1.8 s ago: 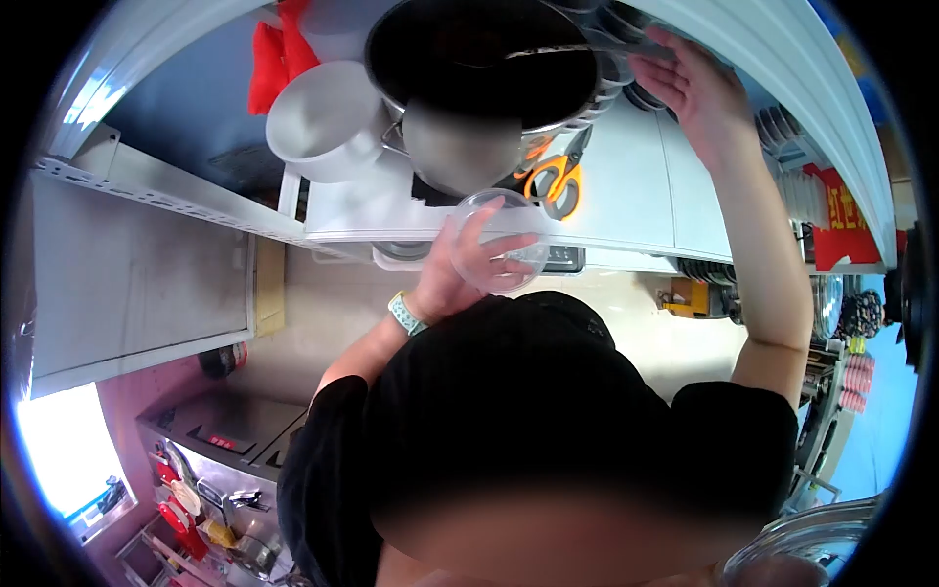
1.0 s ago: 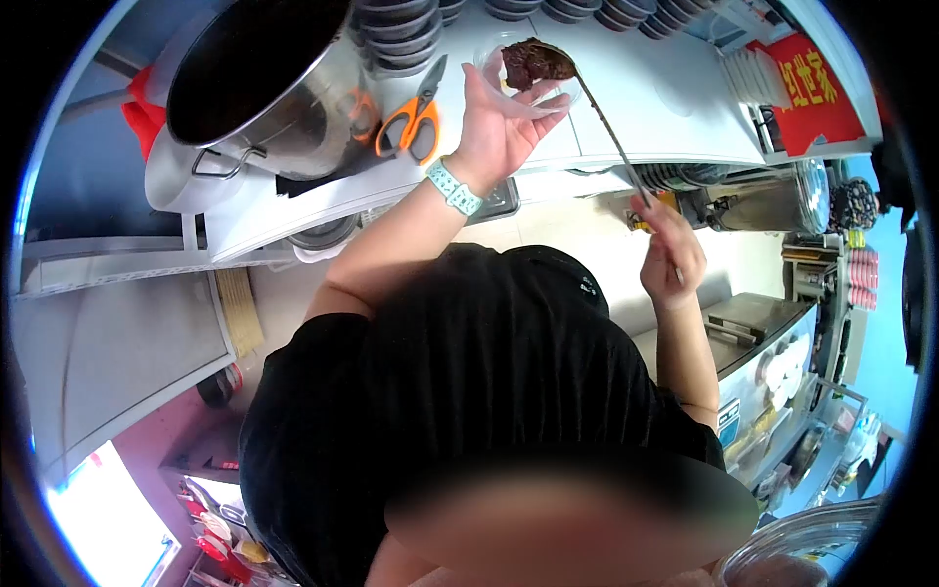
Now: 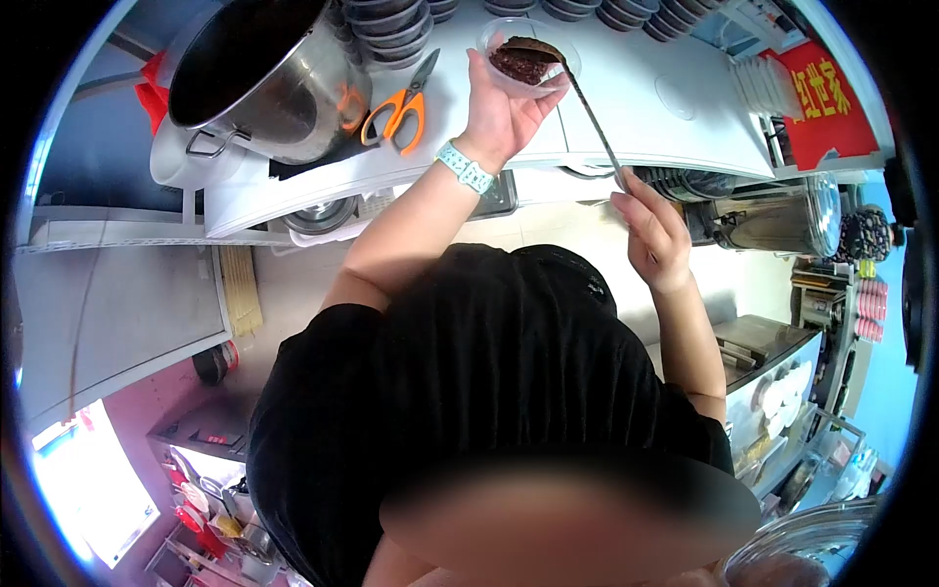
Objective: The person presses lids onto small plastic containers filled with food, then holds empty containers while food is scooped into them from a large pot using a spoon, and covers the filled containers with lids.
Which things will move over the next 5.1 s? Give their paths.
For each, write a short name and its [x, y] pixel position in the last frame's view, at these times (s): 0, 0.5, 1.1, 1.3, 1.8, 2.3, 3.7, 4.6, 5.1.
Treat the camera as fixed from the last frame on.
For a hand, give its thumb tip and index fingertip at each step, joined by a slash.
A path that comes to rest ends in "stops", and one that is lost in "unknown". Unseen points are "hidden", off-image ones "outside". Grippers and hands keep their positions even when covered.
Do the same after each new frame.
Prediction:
clear round plastic container: [527, 59] [529, 67] [516, 66] [514, 66] [494, 66] [462, 93] [249, 231] [418, 91] [491, 74]
long-handled metal ladle: [590, 114] [597, 114] [613, 100] [605, 99] [580, 92] [577, 49] hidden [488, 106] [555, 125]
left hand: [464, 49]/[522, 37] [474, 57]/[533, 47] [463, 56]/[518, 41] [474, 49]/[524, 39] [451, 54]/[491, 41] [414, 85]/[448, 66] [220, 219]/[248, 192] [367, 76]/[420, 70] [438, 55]/[494, 52]
right hand: [635, 209]/[627, 198] [641, 201]/[633, 186] [663, 184]/[659, 168] [657, 181]/[652, 164] [653, 167]/[640, 151] [708, 116]/[679, 97] outside [565, 233]/[552, 205] [600, 230]/[587, 219]

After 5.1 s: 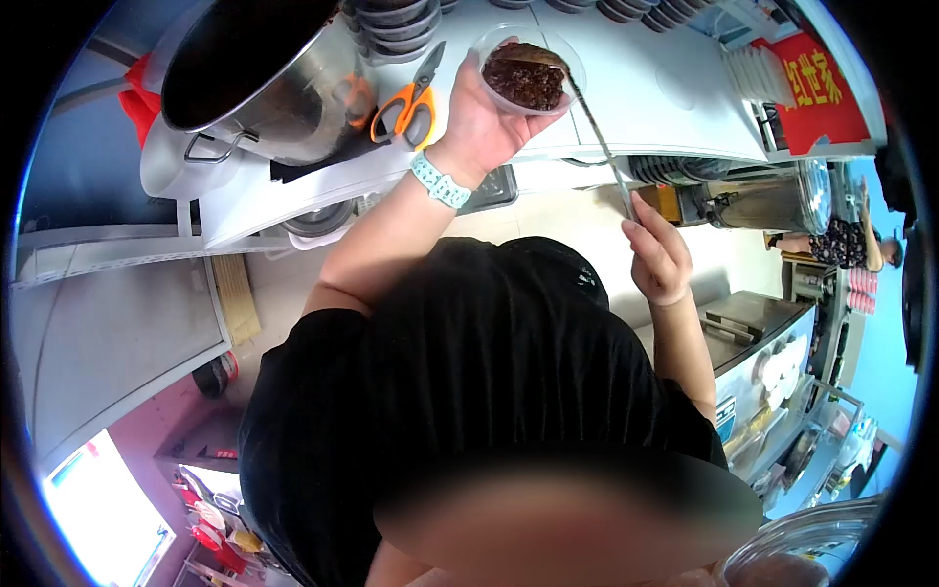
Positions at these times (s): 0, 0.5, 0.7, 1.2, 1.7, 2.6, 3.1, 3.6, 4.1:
clear round plastic container: [528, 72] [525, 74] [519, 75] [501, 72] [493, 69] [472, 68] [466, 65] [422, 116] [428, 154]
long-handled metal ladle: [596, 126] [599, 125] [592, 123] [571, 112] [563, 112] [553, 92] [548, 98] outside hidden
left hand: [474, 50]/[531, 49] [472, 60]/[530, 55] [467, 58]/[528, 54] [449, 58]/[510, 50] [435, 53]/[499, 45] [412, 56]/[473, 44] [411, 52]/[465, 39] [379, 108]/[440, 98] [385, 137]/[448, 135]
right hand: [639, 228]/[629, 219] [644, 219]/[633, 211] [642, 225]/[633, 216] [621, 208]/[611, 197] [616, 215]/[605, 204] [612, 208]/[600, 194] [602, 210]/[591, 196] [603, 3]/outside outside

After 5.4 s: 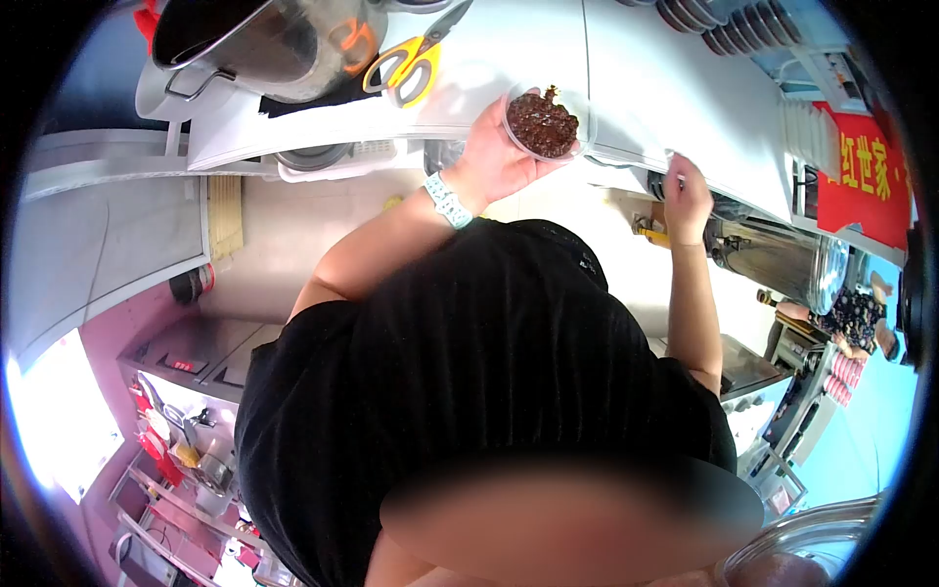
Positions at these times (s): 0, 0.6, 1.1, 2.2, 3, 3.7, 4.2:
clear round plastic container: [544, 122] [555, 120] [569, 131] [573, 144] [536, 106] hidden hidden
clear round plastic lid: [668, 147] [553, 114] [569, 124] [573, 137] [541, 99] hidden hidden
left hand: [515, 98]/[560, 100] [501, 85]/[565, 95] [529, 99]/[577, 113] [540, 116]/[539, 129] [484, 94]/[505, 113] [365, 161]/[415, 164] [326, 186]/[340, 192]
right hand: [673, 167]/[673, 154] [573, 168]/[563, 142] [582, 123]/[574, 84] [616, 95]/[590, 99] [604, 98]/[564, 90] unknown

